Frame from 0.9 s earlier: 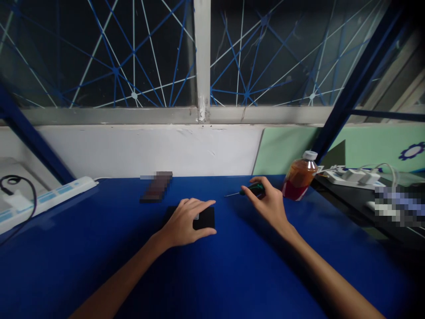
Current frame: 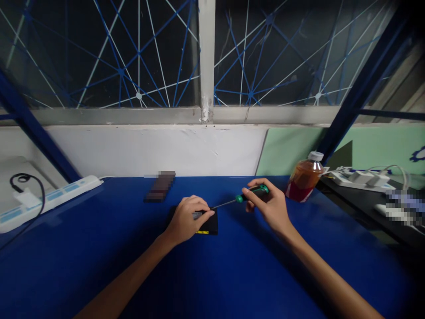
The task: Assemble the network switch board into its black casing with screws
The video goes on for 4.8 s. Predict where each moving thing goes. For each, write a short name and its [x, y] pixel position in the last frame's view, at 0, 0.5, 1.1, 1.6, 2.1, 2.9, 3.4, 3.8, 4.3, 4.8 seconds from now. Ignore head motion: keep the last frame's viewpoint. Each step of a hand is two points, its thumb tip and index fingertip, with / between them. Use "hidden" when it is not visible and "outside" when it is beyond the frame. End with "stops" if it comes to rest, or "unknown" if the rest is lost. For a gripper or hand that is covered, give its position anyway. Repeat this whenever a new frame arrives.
black network switch casing: [203, 222] [203, 221] [203, 221] [203, 220] [203, 221] [202, 206] stops
left hand: [213, 212]/[211, 215] [213, 212]/[213, 213] [211, 209]/[213, 211] [219, 223]/[218, 199] [218, 237]/[221, 206] [214, 218]/[214, 190] stops
right hand: [245, 190]/[251, 187] [245, 190]/[251, 187] [246, 189]/[252, 186] [247, 188]/[253, 186] [253, 185]/[259, 182] [253, 186]/[259, 184] [258, 188]/[259, 179] [260, 183]/[259, 179] [259, 183]/[259, 179] [257, 184]/[261, 183]

